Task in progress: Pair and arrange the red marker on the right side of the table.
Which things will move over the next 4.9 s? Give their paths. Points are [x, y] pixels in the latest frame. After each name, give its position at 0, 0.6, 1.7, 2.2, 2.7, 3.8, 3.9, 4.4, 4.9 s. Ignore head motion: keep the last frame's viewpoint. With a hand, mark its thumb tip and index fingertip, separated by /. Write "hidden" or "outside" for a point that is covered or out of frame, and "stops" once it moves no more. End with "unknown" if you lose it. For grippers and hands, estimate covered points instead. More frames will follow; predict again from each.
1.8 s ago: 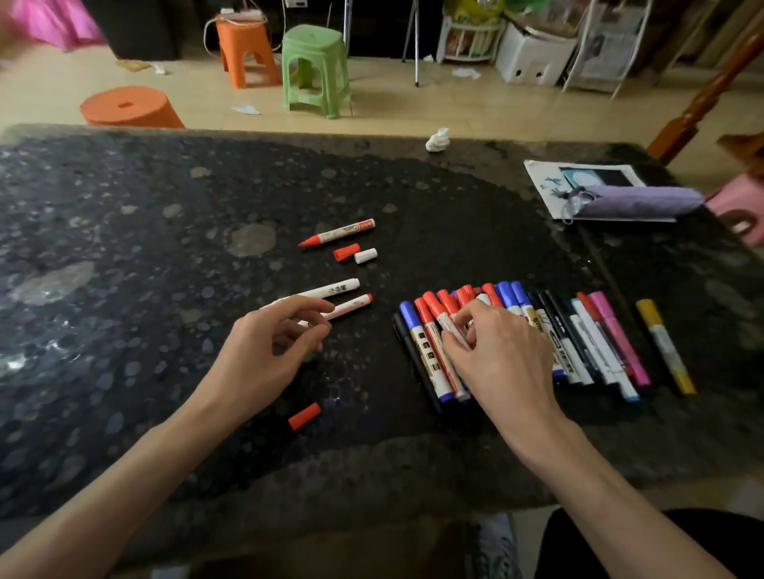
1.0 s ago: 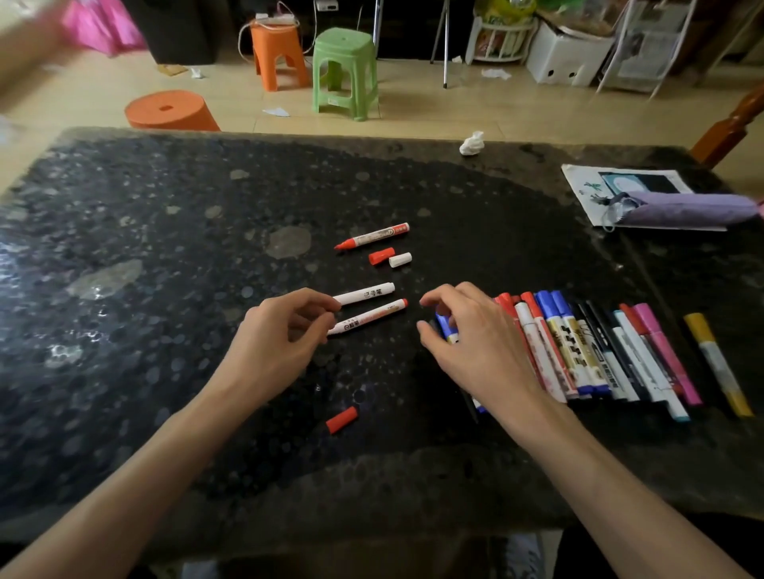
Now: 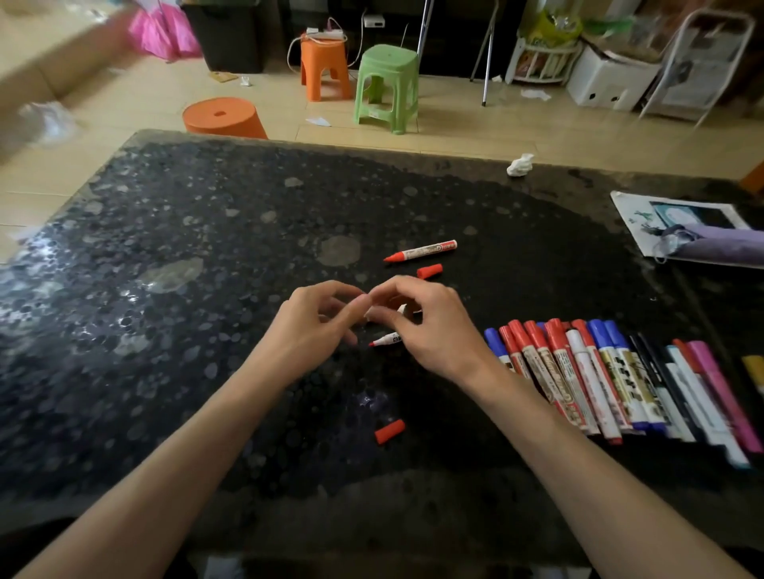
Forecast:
white marker: [402, 309] [398, 297] [440, 338] [435, 344] [457, 373] hidden hidden [507, 400] [507, 400]
white marker cap: [403, 284] [335, 297] [400, 337] [397, 341] [437, 343] hidden hidden hidden [471, 348]
red whiteboard marker with white barrel: [392, 339] [392, 339] [392, 339] [392, 339] [392, 339] [392, 339] [392, 339] [406, 334] [454, 316]
red whiteboard marker cap: [389, 431] [389, 431] [389, 431] [389, 431] [389, 431] [389, 431] [396, 428] [360, 348] [358, 307]
left hand: [368, 299]/[370, 301] [329, 295]/[341, 292] [390, 341]/[402, 332] [394, 342]/[411, 337] [402, 342]/[416, 309] [408, 412]/[386, 395] [411, 439]/[390, 408] [368, 353]/[370, 345] [368, 314]/[366, 319]
right hand: [370, 310]/[369, 303] [405, 299]/[400, 295] [460, 344]/[446, 327] [467, 347]/[451, 321] [444, 382]/[458, 383] [450, 358]/[452, 343] [447, 361]/[447, 345] [418, 338]/[409, 324] [465, 326]/[455, 316]

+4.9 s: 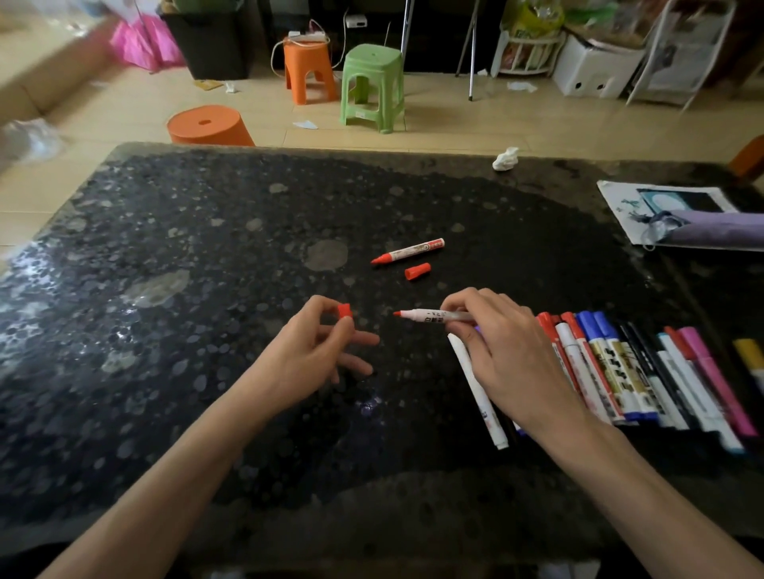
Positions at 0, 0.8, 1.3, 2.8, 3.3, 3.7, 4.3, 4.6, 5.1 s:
red whiteboard marker with white barrel: [439, 316] [445, 328] [431, 341] [604, 357] hidden hidden hidden hidden hidden
red whiteboard marker cap: [344, 312] [381, 330] [379, 338] [562, 323] hidden hidden hidden hidden hidden
red marker with red neck: [408, 251] [408, 251] [408, 251] [408, 251] [408, 251] [408, 251] [400, 254] [391, 265] [479, 333]
red flared marker cap: [417, 271] [417, 271] [417, 271] [417, 271] [417, 272] [336, 278] [301, 267] [314, 270] [383, 336]
left hand: [354, 318]/[352, 324] [379, 341]/[381, 330] [373, 340]/[390, 336] [393, 335]/[407, 331] [360, 308]/[371, 298] [335, 292]/[337, 283] [299, 262]/[307, 270] [312, 271]/[321, 277] [387, 345]/[386, 337]
right hand: [452, 325]/[442, 316] [452, 336]/[440, 321] [439, 344]/[427, 330] [547, 332]/[560, 321] [425, 277]/[414, 254] [336, 290]/[337, 281] [406, 262]/[393, 236] [388, 267]/[386, 262] [477, 341]/[461, 323]

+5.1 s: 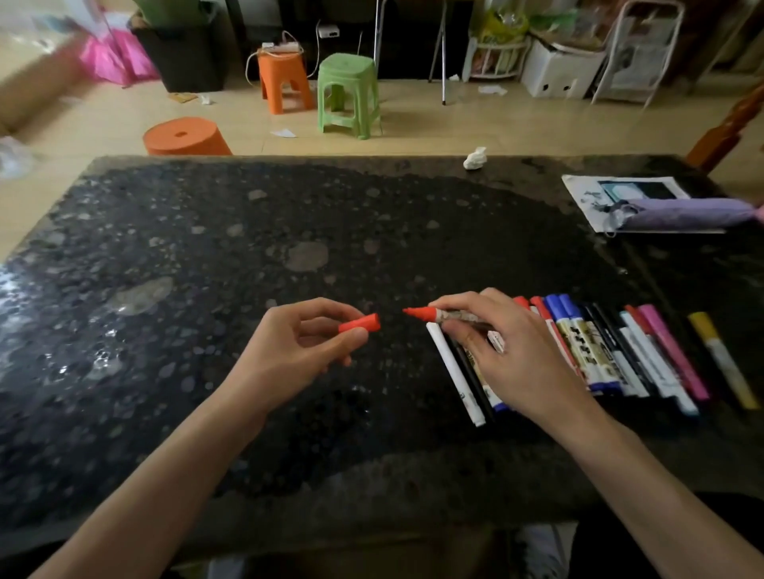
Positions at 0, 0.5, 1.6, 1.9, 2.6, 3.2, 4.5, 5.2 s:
white marker: [455, 374] [455, 374] [455, 374] [455, 374] [476, 340] [481, 338] hidden hidden
red marker with red neck: [449, 315] [423, 334] [455, 328] [526, 327] hidden hidden hidden hidden
red flared marker cap: [361, 324] [370, 336] [431, 304] [513, 302] hidden hidden hidden hidden
bunch of assorted markers: [573, 347] [573, 347] [573, 347] [573, 347] [569, 344] [550, 343] [392, 313] [388, 313]
left hand: [365, 331]/[364, 325] [374, 344]/[373, 332] [405, 334]/[403, 293] [420, 340]/[422, 315] [546, 348]/[507, 298] [575, 353]/[531, 297] [403, 304]/[375, 255] [376, 303]/[352, 258]
right hand: [448, 323]/[433, 307] [427, 341]/[403, 313] [454, 330]/[455, 322] [517, 322]/[527, 318] [680, 333]/[722, 318] [622, 325]/[616, 303] [434, 283]/[462, 269] [433, 290]/[461, 269]

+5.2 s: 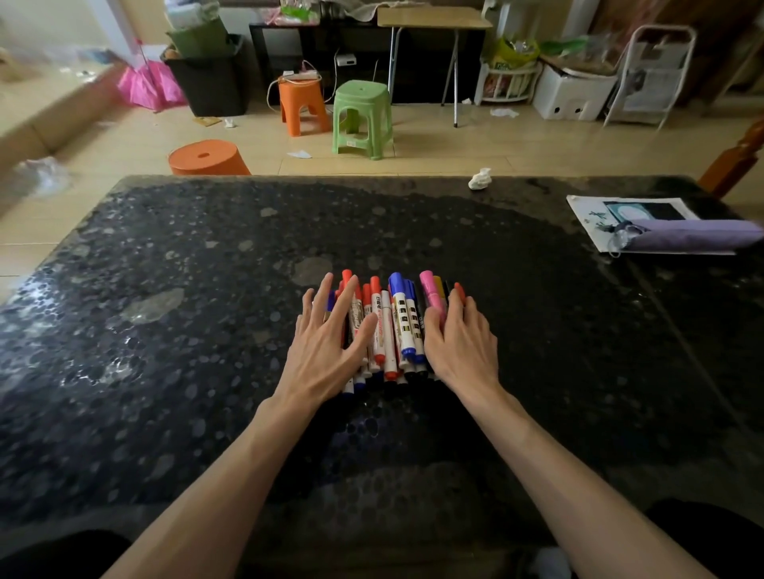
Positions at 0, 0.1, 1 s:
left hand: [373, 317]/[352, 274] [368, 316]/[349, 273] [347, 284]/[342, 266]
right hand: [431, 305]/[460, 286] [430, 305]/[459, 285] [462, 300]/[484, 273]

